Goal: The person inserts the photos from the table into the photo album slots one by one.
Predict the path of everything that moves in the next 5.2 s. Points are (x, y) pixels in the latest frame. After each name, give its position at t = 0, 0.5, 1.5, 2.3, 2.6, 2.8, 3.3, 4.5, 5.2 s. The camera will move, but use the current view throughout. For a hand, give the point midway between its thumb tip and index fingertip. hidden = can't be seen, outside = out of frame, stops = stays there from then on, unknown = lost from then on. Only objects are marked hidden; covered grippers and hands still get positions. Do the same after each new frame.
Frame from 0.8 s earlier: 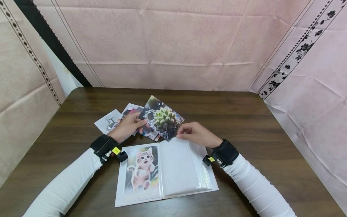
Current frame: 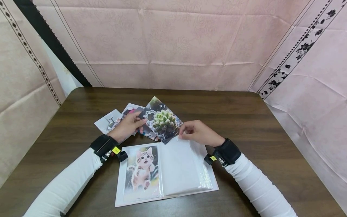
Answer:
succulent plant photo: (161, 120) (160, 120) (161, 120) (163, 123) (164, 123) (164, 123) (165, 123) (168, 126) (169, 129)
left hand: (145, 120) (145, 119) (146, 118) (148, 120) (151, 113) (151, 112) (154, 110) (157, 112) (158, 114)
right hand: (179, 137) (182, 131) (179, 129) (179, 130) (179, 129) stops

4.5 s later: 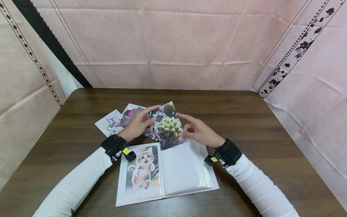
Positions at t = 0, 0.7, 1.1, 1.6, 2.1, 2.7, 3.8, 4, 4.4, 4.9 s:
succulent plant photo: (168, 125) (169, 128) (169, 130) (169, 132) (171, 134) (172, 137) (172, 141) (172, 141) (173, 143) (173, 145)
left hand: (157, 112) (158, 114) (158, 115) (158, 116) (159, 118) (160, 119) (161, 123) (161, 123) stops

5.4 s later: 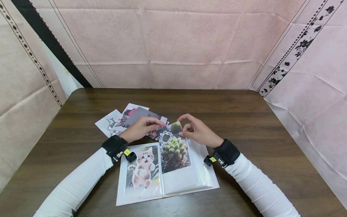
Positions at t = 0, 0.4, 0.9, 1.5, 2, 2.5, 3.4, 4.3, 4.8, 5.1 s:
succulent plant photo: (173, 147) (174, 149) (175, 152) (175, 155) (175, 156) (175, 159) (173, 159) hidden hidden hidden
album page with clear sleeve: (178, 163) (178, 164) (178, 164) (178, 164) (178, 164) (178, 163) (174, 162) (161, 160) (153, 162) (149, 165)
left hand: (161, 127) (161, 127) (161, 126) (161, 126) (161, 127) (161, 127) (165, 133) (161, 130) (155, 130) (151, 129)
right hand: (178, 128) (178, 129) (178, 131) (178, 132) (178, 132) (178, 133) (173, 129) (167, 136) (168, 137) (170, 137)

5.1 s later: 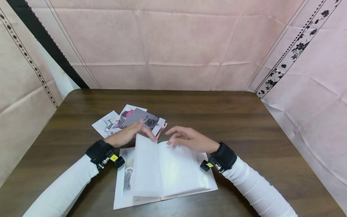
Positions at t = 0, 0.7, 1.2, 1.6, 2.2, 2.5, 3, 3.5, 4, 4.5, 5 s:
gray cat photo: (144, 122) (144, 122) (142, 123) (142, 123) (141, 124) (142, 123) (145, 121) (148, 118) (149, 118) (150, 119) (152, 117)
album page with clear sleeve: (147, 168) (138, 171) stops
left hand: (149, 130) (148, 144) (146, 148) (143, 148) (139, 148) (137, 149) (136, 147) (135, 146) (136, 147) stops
right hand: (168, 139) (162, 134) (155, 126) (146, 122) (143, 120) (145, 120) (147, 114) (154, 114) (156, 116) (158, 117) (161, 117)

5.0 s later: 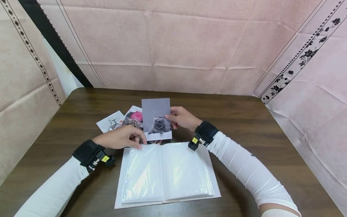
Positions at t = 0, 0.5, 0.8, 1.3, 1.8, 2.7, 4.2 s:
gray cat photo: (157, 119) (157, 120) (157, 119) (153, 122) (151, 123) (147, 125) (146, 127)
left hand: (142, 147) (142, 148) (138, 147) (134, 146) stops
right hand: (166, 119) (165, 120) (165, 119) (162, 120) (160, 121) (156, 123) (155, 126)

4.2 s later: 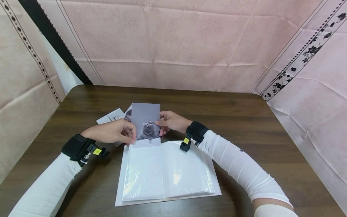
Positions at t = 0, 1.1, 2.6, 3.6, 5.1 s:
gray cat photo: (146, 125) (147, 127) (147, 135) (147, 136) (147, 138)
left hand: (133, 143) (136, 141) (135, 142) (135, 143) (138, 128)
right hand: (155, 124) (154, 113) (153, 118) (153, 120) (153, 121)

